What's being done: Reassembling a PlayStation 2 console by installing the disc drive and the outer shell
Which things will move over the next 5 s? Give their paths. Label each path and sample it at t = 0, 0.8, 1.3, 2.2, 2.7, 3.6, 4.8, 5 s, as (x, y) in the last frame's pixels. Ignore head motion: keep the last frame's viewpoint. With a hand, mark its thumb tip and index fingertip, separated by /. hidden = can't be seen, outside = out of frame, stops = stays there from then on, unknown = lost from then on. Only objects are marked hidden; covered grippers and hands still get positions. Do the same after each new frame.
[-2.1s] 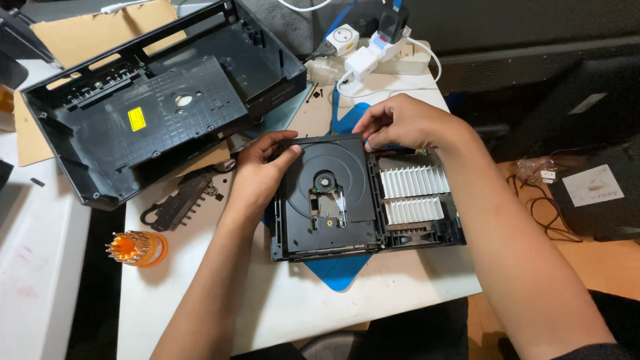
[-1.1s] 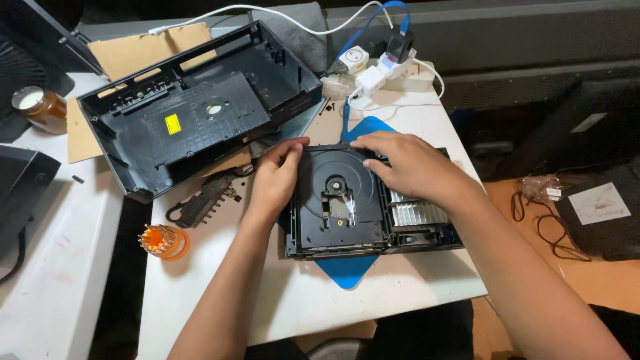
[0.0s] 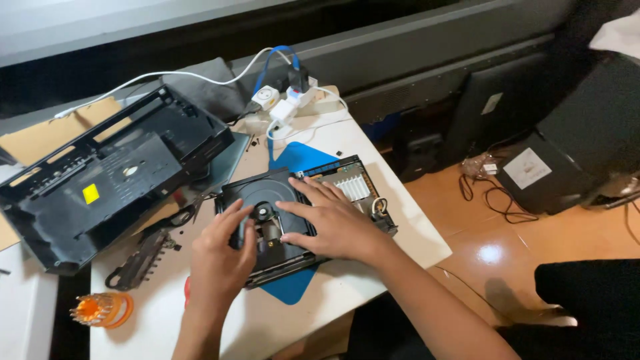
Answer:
black disc drive tray: (267, 220) (259, 216) (258, 215) (259, 215) (255, 218) stops
left hand: (252, 224)/(253, 207) (252, 215)/(253, 202) (244, 214)/(252, 205) (240, 217)/(250, 221) (213, 218)/(225, 215) (214, 218)/(226, 211) (209, 217)/(223, 210) (149, 207)/(148, 200)
right hand: (284, 238)/(277, 204) (278, 238)/(274, 212) (278, 239)/(276, 213) (277, 237)/(272, 209) (278, 236)/(278, 209) (286, 233)/(292, 230) (296, 253)/(305, 246) (290, 242)/(304, 238)

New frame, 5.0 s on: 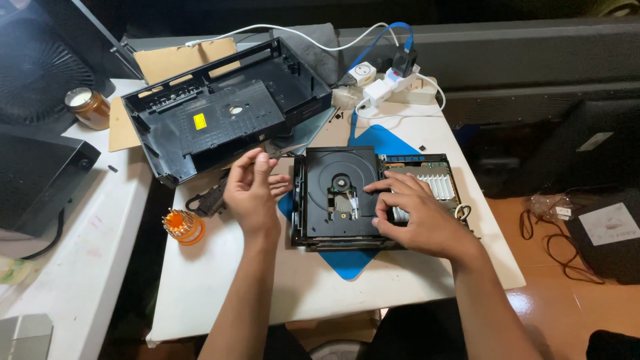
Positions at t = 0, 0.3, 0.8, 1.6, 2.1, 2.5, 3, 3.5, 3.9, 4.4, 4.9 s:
black disc drive cover with yellow label: (222, 117) (223, 116) (203, 99) (321, 172) (342, 192) (345, 193) (341, 191) (354, 193) (351, 191) (348, 190) (366, 158)
left hand: (261, 157)/(259, 151) (231, 143)/(244, 147) (216, 140)/(229, 149) (280, 160)/(291, 159) (315, 182)/(300, 151) (318, 190)/(305, 161) (317, 189)/(311, 169) (324, 189)/(319, 176) (317, 180)/(312, 167) (316, 186)/(310, 173) (325, 195)/(318, 163)
right hand: (374, 225)/(387, 225) (374, 225)/(387, 226) (372, 228)/(383, 225) (396, 194)/(381, 183) (401, 189)/(390, 170) (387, 207)/(381, 184) (385, 208)/(380, 187) (396, 200)/(395, 180) (393, 200)/(390, 182) (391, 209)/(396, 160) (411, 184)/(414, 154)

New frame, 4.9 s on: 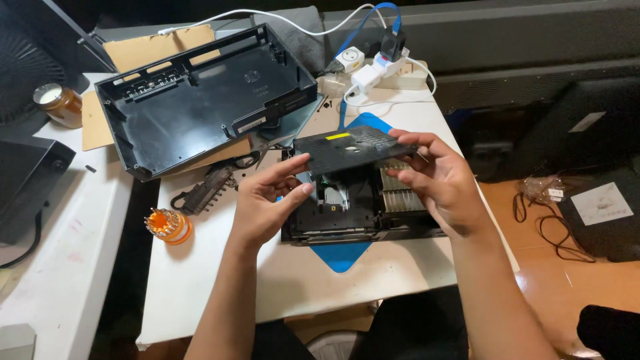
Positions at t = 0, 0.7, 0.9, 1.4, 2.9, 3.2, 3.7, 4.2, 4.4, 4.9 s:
black disc drive cover with yellow label: (352, 148) (355, 140) (358, 159) (341, 180) (333, 183) stops
left hand: (311, 188)/(303, 156) (315, 193)/(309, 173) (304, 179)/(309, 175) (300, 177)/(293, 148) (295, 175)/(286, 156) (295, 176)/(286, 154) (293, 180)/(284, 150) (301, 186)/(279, 149) (300, 185)/(285, 151) (330, 203)/(309, 158)
right hand: (399, 174)/(402, 142) (421, 131)/(407, 132) (440, 131)/(405, 128) (374, 148)/(371, 136) (375, 185)/(382, 149) (377, 191)/(370, 171) (373, 190)/(376, 166) (369, 189)/(370, 157) stops

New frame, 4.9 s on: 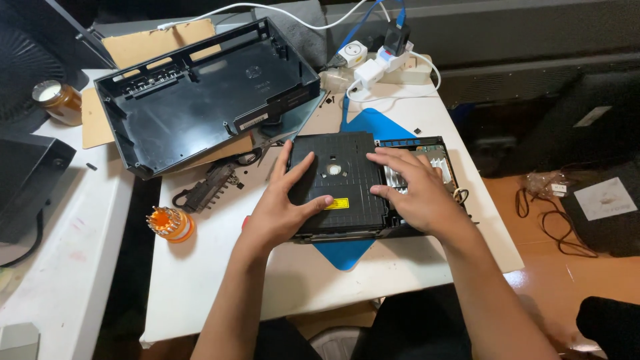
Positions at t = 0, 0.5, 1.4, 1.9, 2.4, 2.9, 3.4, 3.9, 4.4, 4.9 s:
PS2 console chassis with silver heatsink: (378, 190) (376, 190) (379, 187) (378, 189) (379, 190) (362, 194) (359, 205) (357, 203) (371, 191) (394, 197)
black disc drive cover with yellow label: (336, 181) (335, 182) (334, 181) (334, 182) (334, 184) (341, 206) (342, 219) (339, 217) (368, 217) (422, 218)
left hand: (333, 200)/(312, 155) (306, 172)/(280, 146) (314, 177)/(289, 158) (317, 180)/(290, 158) (305, 169)/(291, 159) (296, 216)/(264, 210) (294, 232)/(259, 204) (325, 175)/(324, 181) (310, 182)/(322, 181) (371, 231)/(360, 230)
right hand: (374, 188)/(371, 157) (399, 248)/(396, 185) (429, 154)/(445, 140) (441, 147)/(446, 145) (424, 177)/(431, 163) (389, 137)/(405, 130) (425, 113)/(436, 103) (401, 177)/(451, 168) (426, 142)/(443, 112) (398, 157)/(391, 111)

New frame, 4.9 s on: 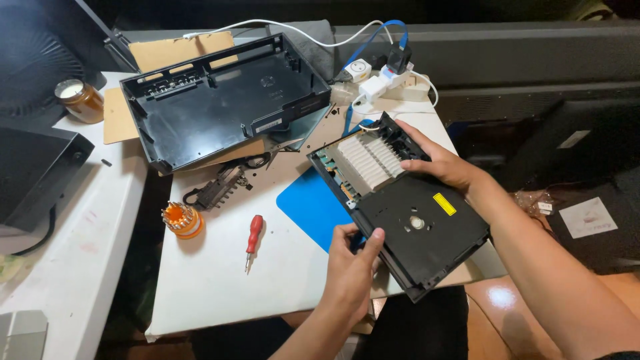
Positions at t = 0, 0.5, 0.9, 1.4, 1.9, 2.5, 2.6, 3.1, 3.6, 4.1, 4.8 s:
PS2 console chassis with silver heatsink: (398, 199) (382, 200) (379, 201) (383, 202) (382, 196) (372, 180) stops
black disc drive cover with yellow label: (424, 218) (418, 215) (412, 218) (413, 216) (416, 209) (413, 181) stops
black PS2 outer shell: (225, 101) (225, 101) (225, 101) (225, 101) (225, 101) (225, 101) (225, 101) (225, 101) (239, 93) (338, 157) (381, 152)
left hand: (377, 230)/(365, 229) (397, 245)/(372, 244) (373, 260)/(379, 250) (304, 172)/(292, 157) (320, 178)/(304, 160) (307, 196)/(295, 169) (314, 187)/(310, 158) (300, 132)/(304, 107) (281, 130)/(301, 107) (369, 231)/(378, 225) (259, 215)/(268, 220)
right hand: (402, 162)/(396, 121) (367, 167)/(354, 125) (370, 171)/(355, 126) (438, 173)/(444, 174) (433, 191)/(434, 172) (416, 143)/(418, 140) (406, 154)/(416, 133) (361, 200)/(359, 173) (360, 200)/(360, 172) (435, 182)/(427, 151) (485, 166)/(470, 168)

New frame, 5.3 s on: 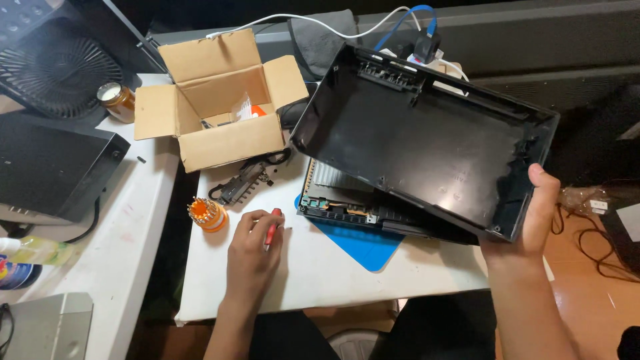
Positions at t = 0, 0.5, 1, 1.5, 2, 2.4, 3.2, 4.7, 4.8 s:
black PS2 outer shell: (422, 143) (394, 162) (402, 149) (431, 96) (417, 123) (402, 156) (392, 172) (394, 151) (393, 157)
left hand: (278, 229)/(280, 221) (252, 187)/(278, 169) (269, 172)/(283, 159) (303, 137)/(307, 111) (277, 141)/(303, 130) (301, 155)/(296, 119) (303, 181)/(298, 127) (276, 151)/(300, 122) (279, 154)/(312, 142)
right hand: (532, 169)/(515, 152) (519, 173)/(492, 163) (530, 165)/(523, 144) (560, 129)/(544, 133) (534, 147)/(517, 172) (529, 230)/(513, 215) (496, 221)/(489, 194) (527, 172)/(518, 214) (519, 189)/(510, 206)

